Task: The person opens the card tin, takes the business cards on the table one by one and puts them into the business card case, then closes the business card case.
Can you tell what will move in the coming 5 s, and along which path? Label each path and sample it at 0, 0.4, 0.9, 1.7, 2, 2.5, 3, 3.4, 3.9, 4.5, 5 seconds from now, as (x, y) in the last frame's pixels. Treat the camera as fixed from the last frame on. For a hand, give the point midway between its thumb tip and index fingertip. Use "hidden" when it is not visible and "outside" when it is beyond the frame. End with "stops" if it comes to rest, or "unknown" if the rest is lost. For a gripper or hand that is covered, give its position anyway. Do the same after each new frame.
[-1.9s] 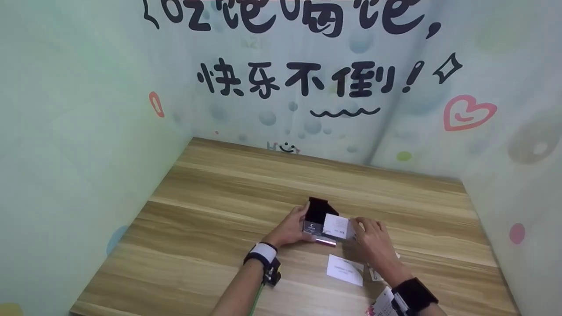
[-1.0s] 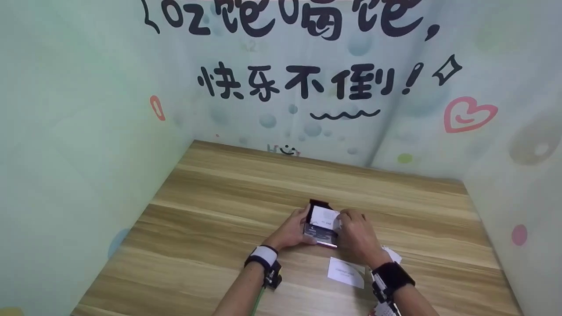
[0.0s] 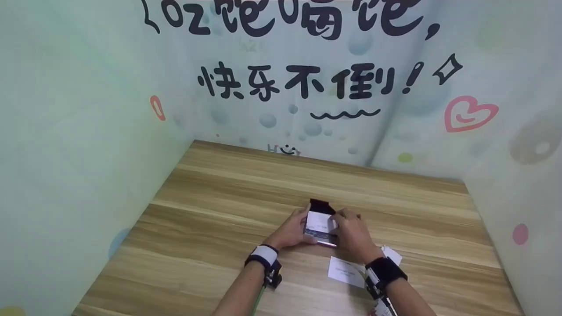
right hand: (329, 220) (330, 221) (331, 224) (331, 229) (332, 231) (333, 230) (335, 242) (338, 257) (346, 267) stops

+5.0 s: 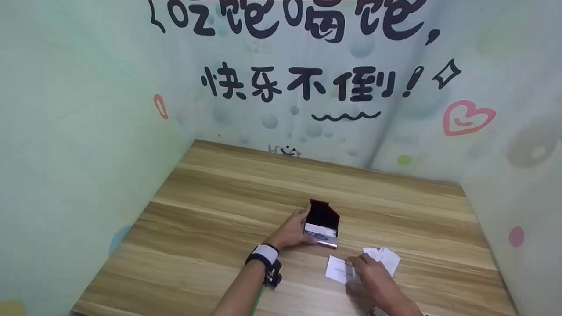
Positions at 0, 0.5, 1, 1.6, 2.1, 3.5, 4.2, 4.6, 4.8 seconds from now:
white business card: (342, 270) (341, 270) (338, 263) (333, 246) (327, 231) (317, 223) (316, 226) stops
right hand: (347, 266) (346, 267) (344, 259) (339, 242) (334, 228) (321, 219) (323, 225) stops

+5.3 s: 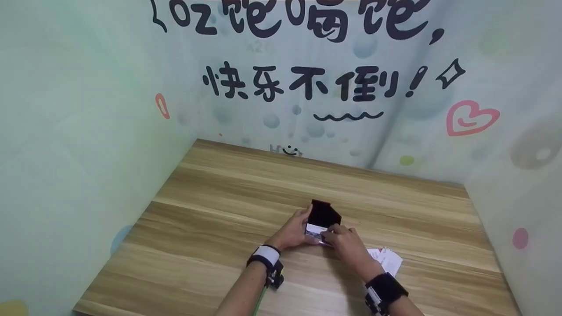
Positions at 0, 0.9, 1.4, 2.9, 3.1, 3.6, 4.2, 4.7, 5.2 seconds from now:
white business card with floral pattern: (390, 262) (390, 262) (390, 262) (389, 271) (389, 271) (389, 273) (382, 274) (381, 273) (381, 269)
right hand: (325, 232) (347, 242) (374, 249) (395, 263) (396, 263) (392, 263) (386, 269) (384, 267) (383, 263)

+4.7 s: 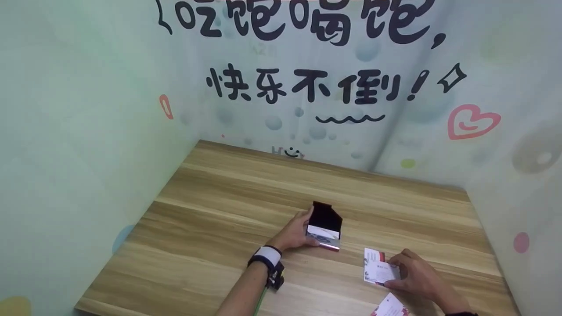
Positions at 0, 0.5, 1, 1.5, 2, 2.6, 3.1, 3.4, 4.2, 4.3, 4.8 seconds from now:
white business card with floral pattern: (382, 273) (382, 268) (375, 255) (367, 246) (358, 238) (348, 231) (340, 223) (334, 224) (322, 225) stops
right hand: (384, 269) (384, 265) (379, 253) (372, 243) (362, 235) (352, 228) (346, 221) (340, 221) (329, 220) stops

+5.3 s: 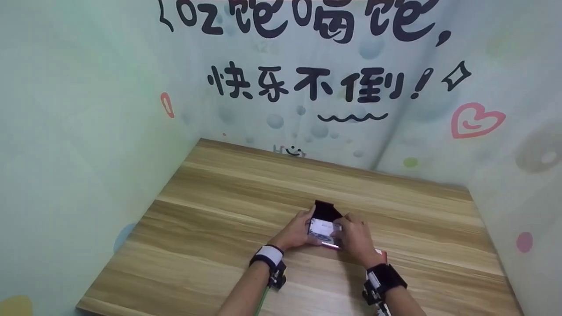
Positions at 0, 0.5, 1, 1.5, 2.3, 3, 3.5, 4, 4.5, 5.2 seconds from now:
business card with red wave: (381, 256) (381, 256) (381, 256) (381, 256) (381, 256) (383, 275) (387, 272) (373, 268) (361, 257) (338, 232)
right hand: (332, 222) (332, 226) (334, 227) (345, 232) (374, 257) (379, 260) (387, 261) (378, 251) (368, 239) (347, 219)

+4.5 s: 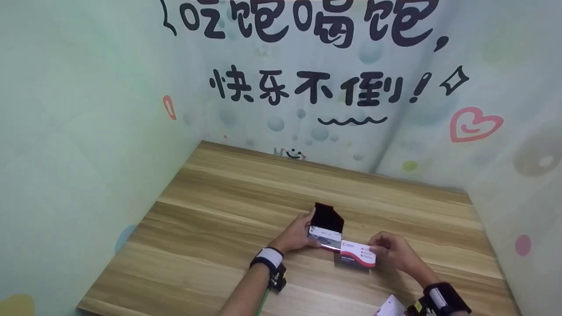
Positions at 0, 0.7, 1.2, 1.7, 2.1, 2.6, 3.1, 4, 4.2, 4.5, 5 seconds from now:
white business card with floral pattern: (325, 233) (313, 231) hidden hidden hidden hidden hidden hidden hidden hidden hidden
business card with red wave: (358, 255) (336, 232) (330, 226) (327, 227) (326, 231) stops
right hand: (368, 242) (347, 221) (341, 216) (336, 216) (336, 221) (334, 227) (334, 228) (360, 265) (370, 278) (376, 295) (380, 301)

